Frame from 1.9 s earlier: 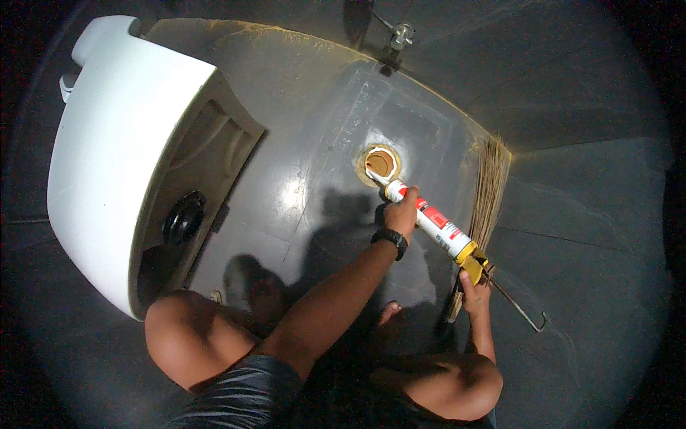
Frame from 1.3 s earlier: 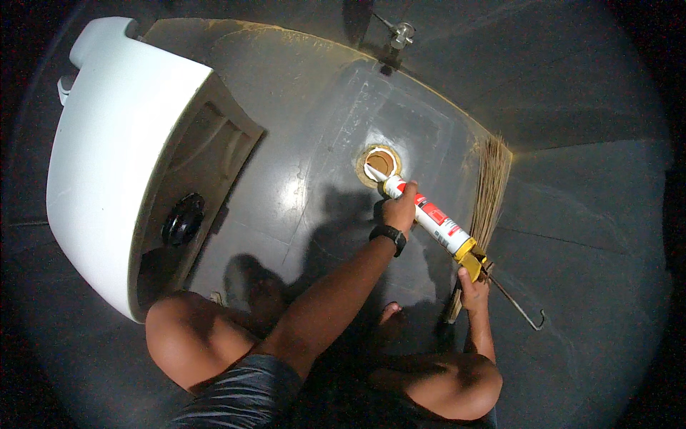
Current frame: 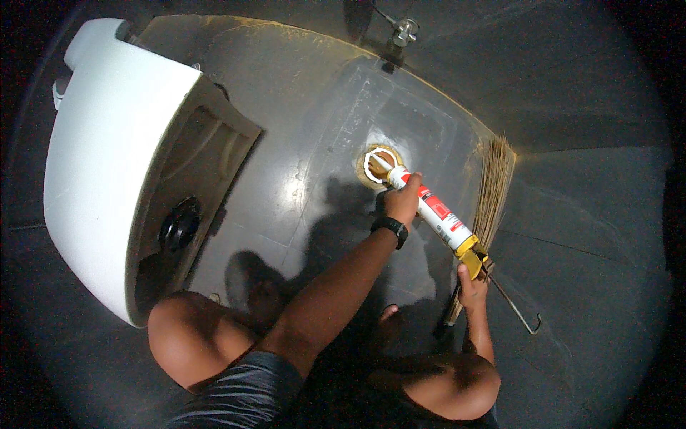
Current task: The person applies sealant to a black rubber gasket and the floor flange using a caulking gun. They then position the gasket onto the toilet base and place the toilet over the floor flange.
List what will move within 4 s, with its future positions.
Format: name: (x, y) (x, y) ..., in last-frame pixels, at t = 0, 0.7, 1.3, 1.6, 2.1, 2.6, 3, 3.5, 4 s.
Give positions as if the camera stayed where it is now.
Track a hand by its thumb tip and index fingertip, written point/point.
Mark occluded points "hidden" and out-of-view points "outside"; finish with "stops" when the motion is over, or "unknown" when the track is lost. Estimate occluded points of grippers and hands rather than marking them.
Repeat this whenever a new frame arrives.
yellow caulking gun with white sealant tube: (443, 220) (446, 222) (454, 226) (460, 227) (467, 229) (314, 155) (289, 147) (290, 173) (296, 192)
left hand: (420, 174)/(418, 190) (427, 174)/(428, 190) (433, 177)/(436, 193) (439, 180)/(439, 198) (439, 179)/(445, 193) (271, 124)/(286, 133) (246, 147)/(265, 156) (234, 178)/(256, 184) (235, 189)/(252, 223)
right hand: (458, 268)/(464, 258) (463, 274)/(468, 264) (467, 278)/(478, 268) (469, 279)/(480, 268) (485, 284)/(500, 271) (374, 189)/(362, 194) (347, 130)/(333, 144) (338, 132)/(324, 160) (338, 203)/(284, 161)

